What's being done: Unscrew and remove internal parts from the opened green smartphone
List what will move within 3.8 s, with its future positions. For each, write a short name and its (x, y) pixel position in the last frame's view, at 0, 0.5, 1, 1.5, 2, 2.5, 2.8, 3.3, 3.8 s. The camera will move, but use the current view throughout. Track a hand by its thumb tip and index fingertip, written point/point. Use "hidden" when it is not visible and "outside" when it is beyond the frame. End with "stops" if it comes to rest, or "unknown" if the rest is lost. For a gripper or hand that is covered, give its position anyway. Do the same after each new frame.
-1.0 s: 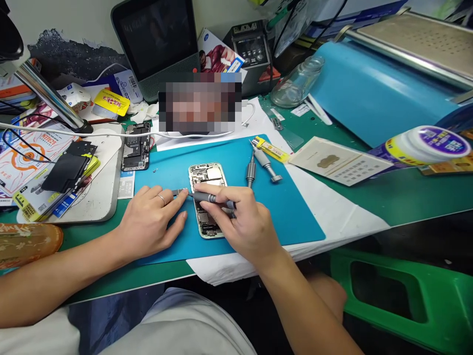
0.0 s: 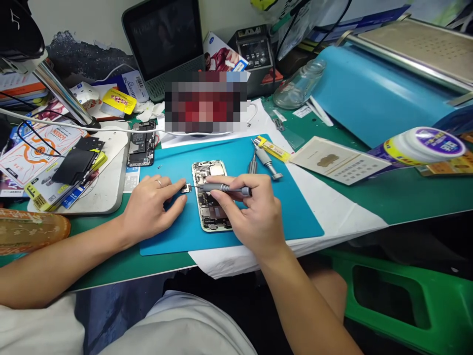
gray precision screwdriver: (221, 187) (240, 199) (235, 197) (235, 194) (238, 195) (236, 194) (236, 193) (240, 193) (246, 187)
left hand: (185, 195)/(186, 183) (194, 224)/(203, 218) (191, 224)/(203, 219) (192, 224)/(203, 221) (195, 225)/(204, 224) (192, 218)/(204, 217) (201, 221)/(204, 213) (195, 214)/(194, 214) (188, 209)/(196, 205)
right hand: (211, 193)/(226, 190) (235, 194)/(247, 174) (228, 189)/(234, 174) (227, 189)/(232, 173) (229, 189)/(235, 174) (225, 192)/(230, 175) (225, 191)/(232, 173) (231, 190)/(240, 170) (238, 183)/(242, 168)

